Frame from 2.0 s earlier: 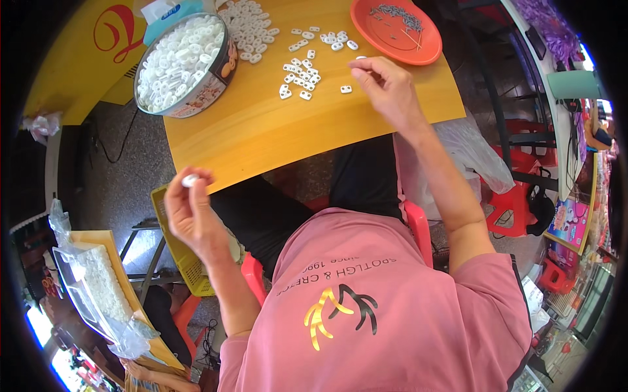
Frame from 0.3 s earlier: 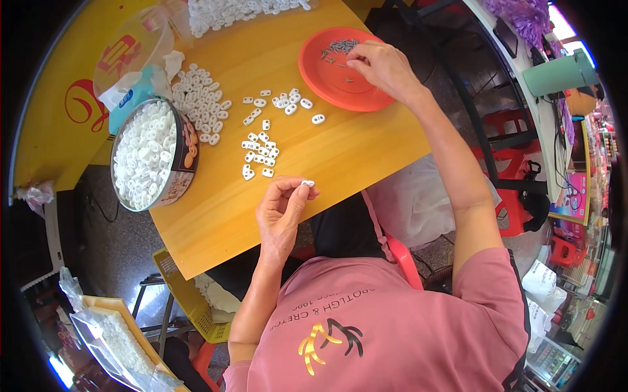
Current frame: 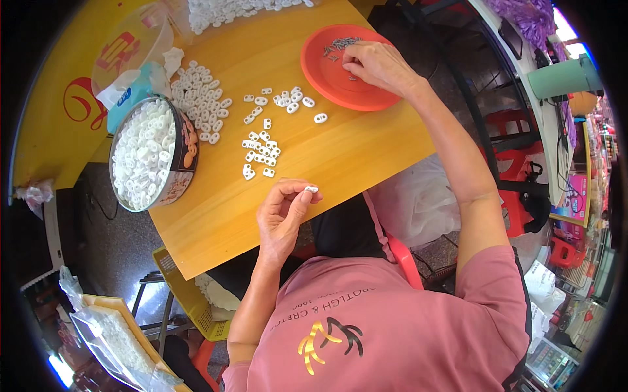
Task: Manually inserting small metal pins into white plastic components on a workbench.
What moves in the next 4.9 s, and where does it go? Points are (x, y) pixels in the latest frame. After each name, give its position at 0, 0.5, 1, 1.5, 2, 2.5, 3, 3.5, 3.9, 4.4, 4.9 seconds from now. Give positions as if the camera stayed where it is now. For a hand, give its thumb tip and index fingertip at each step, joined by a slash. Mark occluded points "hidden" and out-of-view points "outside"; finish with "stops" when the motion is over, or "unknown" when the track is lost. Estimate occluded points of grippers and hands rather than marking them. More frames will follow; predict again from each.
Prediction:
white two-hole plastic insert: (311, 189) (311, 190) (312, 189) (298, 174) (297, 194) (299, 202) (298, 202) (294, 200) (286, 192) (288, 196) (290, 197)
small metal pins: hidden hidden hidden (332, 64) (295, 194) (296, 205) (293, 201) (291, 197) (289, 194) (294, 200) (296, 202)
left hand: (307, 194)/(310, 188) (307, 195)/(309, 191) (308, 195)/(311, 189) (293, 178)/(296, 176) (291, 206)/(291, 198) (294, 215)/(293, 209) (293, 215)/(293, 209) (295, 211)/(293, 206) (280, 202)/(284, 196) (285, 208)/(286, 202) (288, 210)/(290, 203)
right hand: (351, 63)/(355, 60) (361, 56)/(363, 52) (349, 58)/(352, 54) (351, 78)/(342, 71) (305, 192)/(296, 188) (303, 202)/(296, 198) (299, 204)/(297, 199) (295, 202)/(300, 199) (296, 194)/(293, 189) (298, 197)/(305, 195) (300, 198)/(307, 195)

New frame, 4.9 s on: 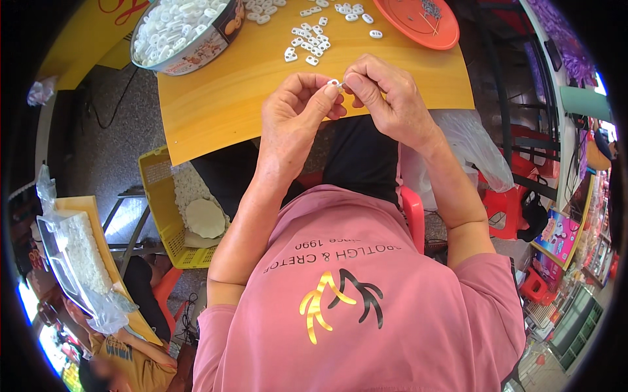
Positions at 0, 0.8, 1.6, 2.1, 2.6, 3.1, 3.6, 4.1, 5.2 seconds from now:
white two-hole plastic insert: (334, 83) (333, 84) (333, 88) (327, 90) (316, 89) (321, 81) (326, 78) (326, 84) (320, 84)
white oval plastic shell: (376, 34) (376, 34) (376, 34) (376, 34) (373, 40) (346, 61) (342, 68) (340, 74) (347, 62)
small metal pins: (341, 85) (340, 87) (337, 88) (336, 89) (324, 87) (328, 78) (332, 77) hidden (328, 83)
left hand: (334, 87)/(333, 86) (332, 85)/(333, 86) (333, 91)/(331, 92) (327, 91)/(326, 92) (314, 91)/(315, 91) (319, 83)/(320, 84) (324, 79)/(325, 80) (327, 83)/(323, 87) (321, 86)/(320, 87)
right hand: (349, 81)/(354, 83) (345, 82)/(351, 85) (346, 88)/(353, 87) (354, 77)/(359, 83) (377, 41)/(382, 39) (355, 65)/(347, 52) (355, 72)/(338, 62) (350, 78)/(338, 65) (342, 83)/(342, 75)

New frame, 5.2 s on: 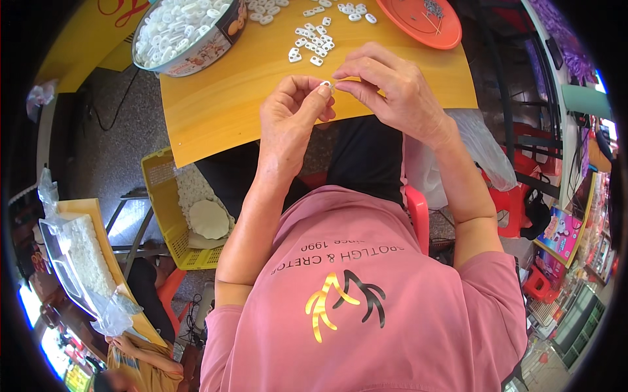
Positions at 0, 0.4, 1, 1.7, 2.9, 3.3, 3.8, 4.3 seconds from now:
white two-hole plastic insert: (326, 84) (332, 86) (319, 85) (319, 77) (323, 89) (311, 98) (162, 149) hidden
white oval plastic shell: (353, 62) (355, 58) (356, 62) (339, 69) (327, 82) (311, 94) (163, 146) hidden
left hand: (326, 86)/(325, 88) (336, 91)/(332, 89) (321, 87)/(320, 86) (320, 78)/(318, 79) (322, 91)/(328, 76) (312, 100)/(330, 92) (173, 146)/(161, 133) (180, 156)/(169, 142)
right hand: (348, 84)/(348, 76) (348, 86)/(350, 83) (366, 58)/(370, 55) (349, 71)/(346, 65) (345, 81)/(333, 62) (330, 95)/(319, 58) (351, 53)/(347, 44) (341, 54)/(341, 49)

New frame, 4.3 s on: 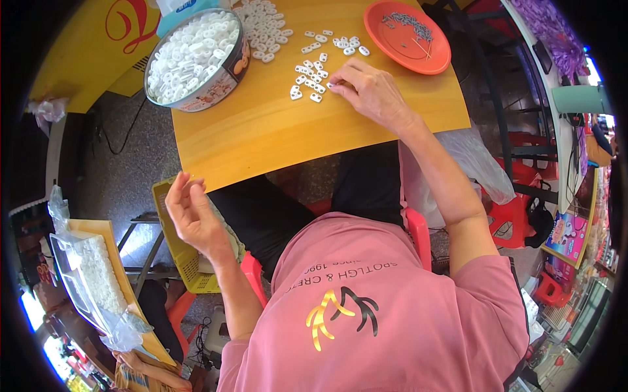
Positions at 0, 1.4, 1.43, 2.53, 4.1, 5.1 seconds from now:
white two-hole plastic insert: (331, 85) (341, 109) (340, 109) (344, 111) (345, 109) (335, 99)
left hand: (194, 186)/(183, 174) (329, 119)/(329, 115) (330, 120)/(330, 116) (331, 123)/(333, 118) (334, 121)/(335, 115) (331, 107)/(328, 103)
right hand: (338, 87)/(338, 82) (396, 44)/(395, 40) (404, 40)/(403, 36) (409, 47)/(410, 44) (413, 39)/(412, 37) (347, 93)/(338, 93)

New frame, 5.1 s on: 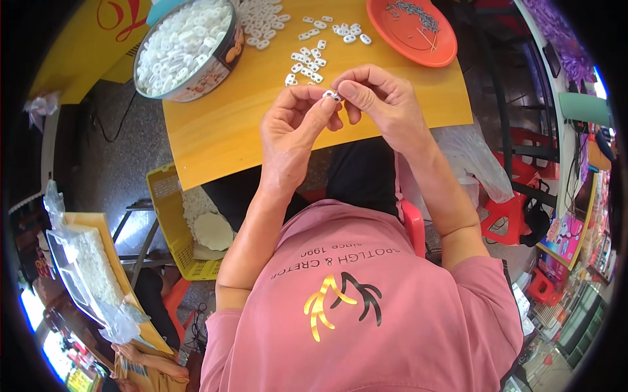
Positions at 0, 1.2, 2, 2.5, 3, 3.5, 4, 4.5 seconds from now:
white two-hole plastic insert: (332, 95) (336, 110) (331, 112) (332, 109) (331, 114) (328, 111) (335, 103) (331, 102)
small metal pins: (336, 90) (342, 106) (337, 107) hidden hidden hidden hidden (338, 101)
left hand: (327, 100)/(325, 95) (337, 115)/(332, 110) (332, 116)/(328, 113) (332, 113)/(330, 113) (332, 120)/(328, 117) (327, 115)/(326, 112) (336, 107)/(333, 104) (329, 105)/(328, 101)
right hand: (345, 87)/(335, 86) (350, 101)/(343, 103) (344, 103)/(339, 106) (340, 106)/(338, 109) (340, 114)/(348, 111) (341, 113)/(346, 109) (342, 103)/(347, 105) (360, 43)/(359, 38)

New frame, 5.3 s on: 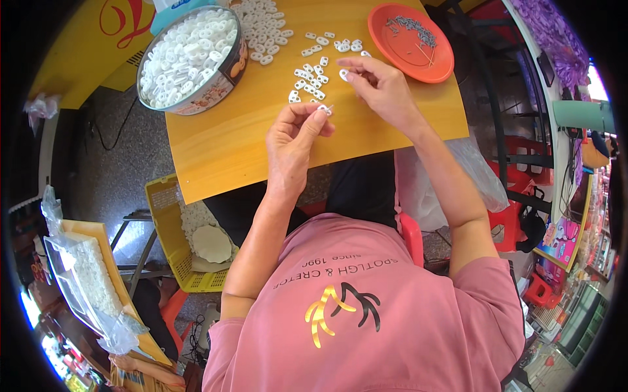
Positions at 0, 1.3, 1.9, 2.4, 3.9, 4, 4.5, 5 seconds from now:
white two-hole plastic insert: (325, 110) (330, 118) (333, 126) (340, 138) (331, 121) (330, 123) (332, 123) (325, 129)
white oval plastic shell: (345, 75) (351, 100) (353, 104) (356, 107) (346, 114) (345, 115) (335, 118) (328, 123)
small metal pins: (331, 107) (337, 114) (340, 126) hidden hidden hidden hidden hidden
left hand: (321, 112)/(322, 108) (330, 122)/(327, 116) (333, 127)/(331, 126) (340, 141)/(338, 139) (333, 124)/(330, 119) (333, 124)/(328, 120) (333, 122)/(330, 123) (320, 130)/(329, 116)
right hand: (349, 77)/(343, 63) (356, 100)/(358, 94) (353, 127)/(352, 117) (349, 142)/(352, 140) (356, 116)/(343, 104) (355, 117)/(343, 105) (345, 122)/(336, 113) (343, 123)/(331, 96)

